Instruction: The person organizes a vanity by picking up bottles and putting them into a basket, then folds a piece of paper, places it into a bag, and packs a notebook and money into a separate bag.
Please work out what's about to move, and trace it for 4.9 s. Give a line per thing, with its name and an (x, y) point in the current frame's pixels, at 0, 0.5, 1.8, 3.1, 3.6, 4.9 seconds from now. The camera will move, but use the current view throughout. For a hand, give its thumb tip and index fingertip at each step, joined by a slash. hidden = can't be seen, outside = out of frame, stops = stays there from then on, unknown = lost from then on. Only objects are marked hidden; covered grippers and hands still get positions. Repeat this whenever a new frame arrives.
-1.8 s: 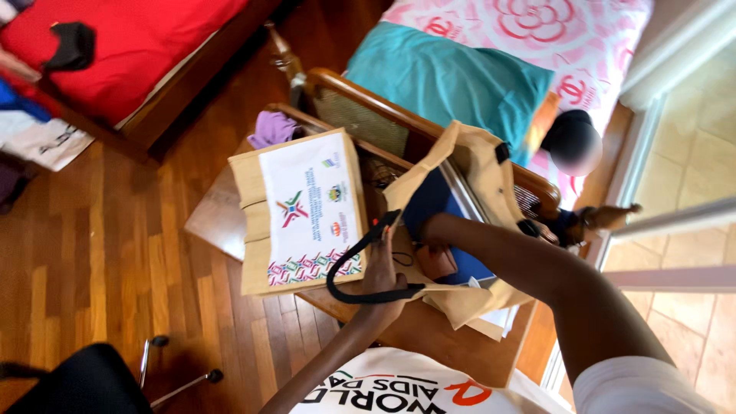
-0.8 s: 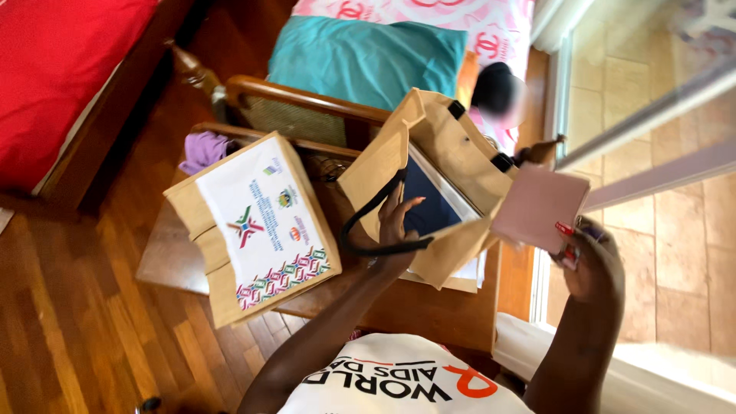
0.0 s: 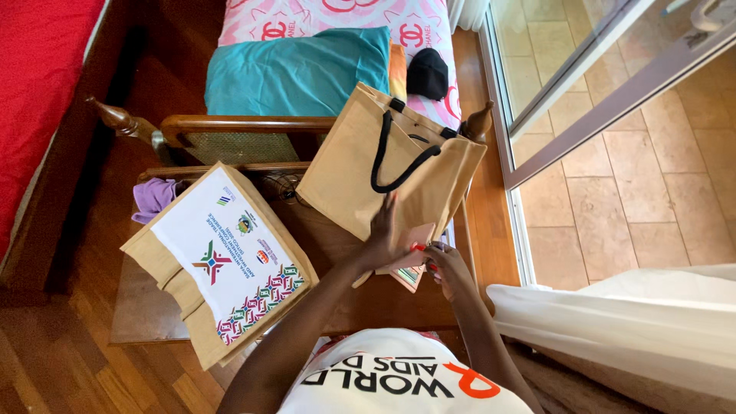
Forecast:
pink wallet: (411, 247) (348, 258) (304, 290) (329, 265) (333, 262) (322, 258)
small purple tube: (438, 246) (365, 247) (341, 243) hidden hidden hidden
left hand: (415, 240)/(390, 190) (361, 277)/(338, 225) (305, 303)/(281, 265) (341, 280)/(319, 236) (335, 287)/(323, 238) (338, 274)/(319, 230)
right hand: (425, 247)/(426, 252) (350, 255)/(349, 252) (335, 254)/(340, 236) (333, 272)/(336, 265) (337, 274)/(334, 268) (332, 265)/(333, 253)

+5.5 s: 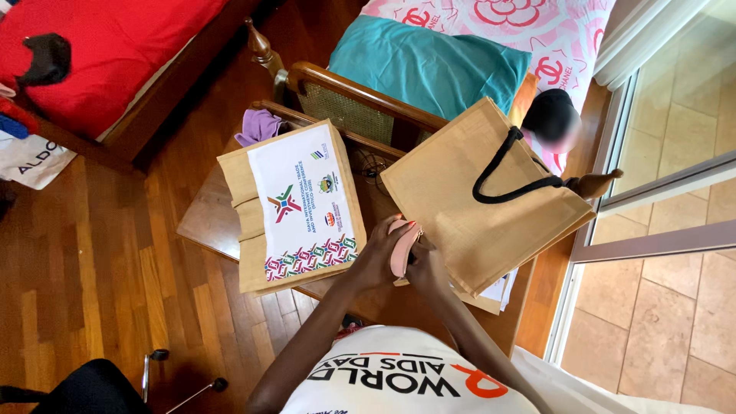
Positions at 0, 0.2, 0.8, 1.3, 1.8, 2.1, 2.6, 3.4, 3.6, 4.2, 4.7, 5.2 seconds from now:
pink wallet: (403, 250) (397, 249) (397, 256) (395, 248) (393, 246) (382, 243) (377, 234) (380, 233) (382, 234) (385, 241) stops
left hand: (403, 271)/(411, 224) (404, 265)/(403, 219) (403, 270)/(404, 225) (394, 257)/(393, 220) (391, 255)/(391, 222) (367, 238)/(388, 212) (350, 227)/(382, 211) (375, 226)/(383, 218) (379, 227)/(385, 222) (379, 222)/(392, 230) (376, 221)/(388, 225) (378, 222)/(394, 229)
right hand: (402, 257)/(403, 248) (408, 249)/(417, 235) (410, 245)/(411, 247) (404, 254)/(409, 248) (377, 267)/(382, 250) (387, 273)/(404, 230) (388, 267)/(397, 233) (394, 259)/(394, 236) (387, 261)/(397, 234) (395, 258)/(401, 246) (400, 257)/(402, 253) (411, 262)/(412, 257)

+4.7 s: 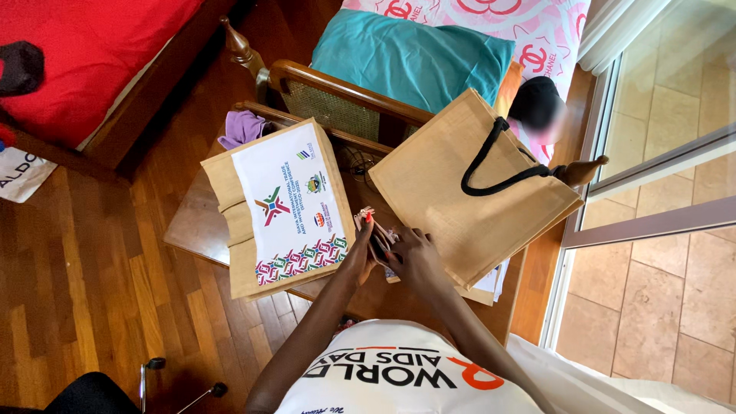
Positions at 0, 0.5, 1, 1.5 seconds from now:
folded banknotes: hidden (389, 243) (410, 231) (433, 233)
left hand: (365, 220)/(378, 223) (368, 221)/(384, 227) (364, 226)/(368, 225) (360, 234)/(369, 228)
right hand: (391, 256)/(393, 252) (402, 261)/(402, 255) (421, 251)/(418, 249) (440, 249)/(438, 242)

